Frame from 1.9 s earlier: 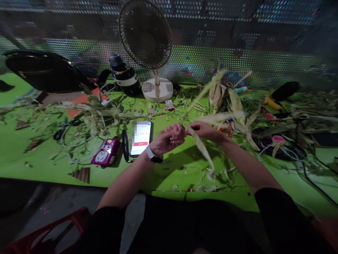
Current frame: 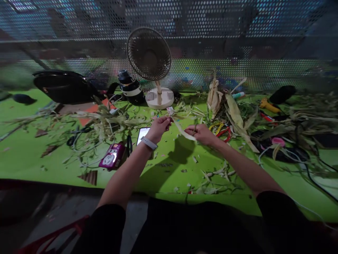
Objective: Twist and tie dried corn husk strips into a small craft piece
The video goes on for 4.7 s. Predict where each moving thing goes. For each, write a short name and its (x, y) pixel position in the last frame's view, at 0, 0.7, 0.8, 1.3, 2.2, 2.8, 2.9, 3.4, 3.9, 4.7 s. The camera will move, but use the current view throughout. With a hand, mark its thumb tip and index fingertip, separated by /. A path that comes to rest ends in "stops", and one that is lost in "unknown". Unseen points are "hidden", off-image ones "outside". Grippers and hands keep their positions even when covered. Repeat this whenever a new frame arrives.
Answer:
corn husk strip bundle: (178, 126) (168, 101) (168, 101) (189, 105) (198, 122) (186, 113) (184, 114) (187, 118) (185, 118) (183, 120)
left hand: (172, 120)/(172, 123) (165, 103)/(165, 107) (165, 102)/(164, 106) (184, 105)/(183, 109) (194, 131)/(191, 131) (184, 123)/(183, 124) (182, 124)/(182, 124) (184, 128)/(185, 126) (184, 127)/(187, 125) (186, 129)/(187, 127)
right hand: (183, 133)/(182, 136) (196, 136)/(195, 137) (206, 127)/(203, 125) (205, 111)/(203, 115) (198, 122)/(197, 122) (186, 127)/(186, 133) (186, 128)/(187, 133) (190, 123)/(195, 129) (186, 137)/(183, 137) (186, 136)/(187, 136)

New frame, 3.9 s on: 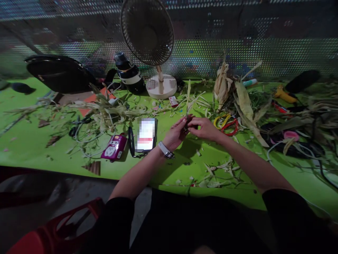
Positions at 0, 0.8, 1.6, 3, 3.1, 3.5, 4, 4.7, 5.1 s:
corn husk strip bundle: (189, 108) (186, 111) (191, 118) (189, 125) (185, 129) (182, 126) (179, 126) (182, 127) (183, 127)
left hand: (188, 119)/(191, 116) (190, 121)/(191, 119) (196, 129)/(196, 125) (195, 145)/(198, 146) (196, 145)/(199, 146) (193, 140)/(191, 141) (192, 140)/(188, 141) (193, 143)/(190, 142) (189, 145)/(190, 142)
right hand: (189, 130)/(186, 130) (189, 128)/(190, 128) (197, 118)/(197, 120) (196, 135)/(197, 135) (195, 136)/(196, 136) (194, 136)/(195, 137) (191, 137)/(195, 138) (196, 136)/(187, 132) (194, 140)/(186, 136)

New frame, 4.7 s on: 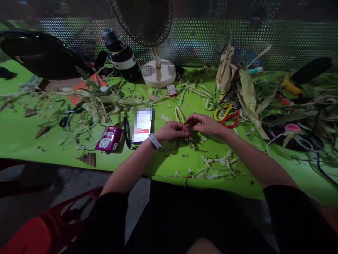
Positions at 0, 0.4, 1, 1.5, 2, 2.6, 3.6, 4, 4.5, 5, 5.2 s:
corn husk strip bundle: (180, 118) (181, 118) (181, 118) (180, 123) (183, 121) (183, 122) (186, 118) (190, 118) (189, 123) stops
left hand: (191, 135)/(189, 134) (188, 137)/(188, 134) (184, 140)/(187, 138) (181, 140)/(181, 136) (181, 136)/(180, 131) (178, 135)/(182, 133) (182, 132)/(184, 130) (180, 129)/(180, 128) (190, 142)/(195, 139) (188, 130)/(187, 122) (185, 129)/(186, 119)
right hand: (195, 128)/(186, 124) (193, 132)/(184, 127) (191, 133)/(179, 128) (189, 136)/(178, 130) (187, 137)/(181, 132) (185, 136)/(184, 135) (187, 128)/(184, 128) (199, 124)/(196, 126) (194, 125)/(193, 123) (189, 126)/(190, 125) (188, 127)/(190, 127)

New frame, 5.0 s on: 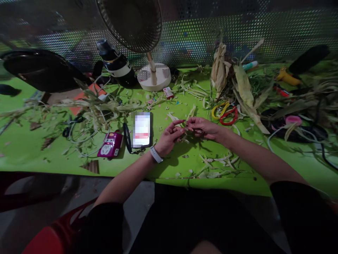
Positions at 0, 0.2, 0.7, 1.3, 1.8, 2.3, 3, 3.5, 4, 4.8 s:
corn husk strip bundle: (185, 123) (184, 122) (186, 120) (184, 120) (183, 119) (180, 121) (180, 124) (181, 121) (176, 119) (176, 121)
left hand: (185, 131)/(185, 122) (183, 130)/(184, 120) (184, 134)/(186, 124) (183, 131)/(183, 122) (186, 134)/(182, 132) (186, 131)/(183, 136) (186, 137)/(185, 137) (181, 126)/(182, 128) (177, 125)/(181, 128) (177, 129)/(181, 127)
right hand: (186, 127)/(188, 125) (186, 128)/(188, 127) (186, 132)/(188, 132) (187, 124)/(187, 126) (187, 122)/(187, 123) (184, 129)/(184, 130) (187, 129)/(188, 130) (187, 131)/(187, 132) (187, 129)/(184, 131) (189, 130)/(185, 130)

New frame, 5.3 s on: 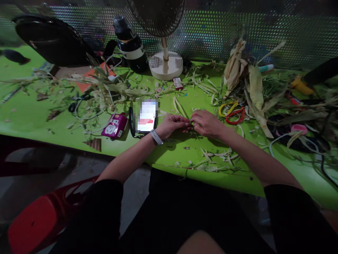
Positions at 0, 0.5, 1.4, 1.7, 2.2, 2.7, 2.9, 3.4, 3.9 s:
corn husk strip bundle: (183, 113) (184, 114) (185, 115) (187, 110) (188, 109) (173, 85) (162, 69) (199, 86) (212, 95)
left hand: (190, 125)/(189, 123) (185, 122)/(181, 122) (185, 114)/(186, 107) (186, 117)/(190, 107) (176, 106)/(175, 118) (181, 98)/(181, 105) (170, 83)/(173, 90) (201, 103)/(198, 102) (210, 112)/(207, 111)
right hand: (194, 124)/(190, 125) (194, 122)/(193, 123) (202, 110)/(203, 118) (198, 111)/(206, 117) (198, 110)/(201, 119) (195, 124)/(196, 129) (204, 106)/(205, 113) (226, 89)/(228, 86) (209, 91)/(215, 101)

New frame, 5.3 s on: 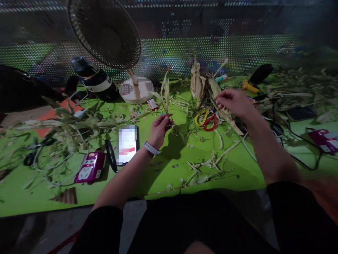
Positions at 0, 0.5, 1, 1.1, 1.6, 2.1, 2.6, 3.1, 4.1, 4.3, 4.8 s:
corn husk strip bundle: (165, 102) (164, 104) (165, 103) (164, 103) (162, 97) (153, 95) (155, 94) (159, 95) (168, 99) (169, 97) (172, 97)
red and yellow scissors: (206, 118) (204, 121) (219, 129) (222, 132) (222, 139) (190, 137) (185, 133) (185, 134) (188, 129) stops
left hand: (169, 116)/(169, 116) (171, 117)/(170, 117) (173, 117)/(172, 118) (173, 118)/(172, 119) (168, 115)/(166, 112) (164, 113)/(162, 113) (165, 114)/(164, 114) (166, 115)/(165, 115) (166, 117)/(166, 118) stops
right hand: (215, 101)/(215, 102) (205, 126)/(210, 129) (219, 116)/(227, 124) (220, 128)/(228, 131) (229, 135)/(230, 139) (203, 137)/(194, 144) (192, 133)/(187, 141) (189, 136)/(188, 139) (191, 138)/(196, 126) stops

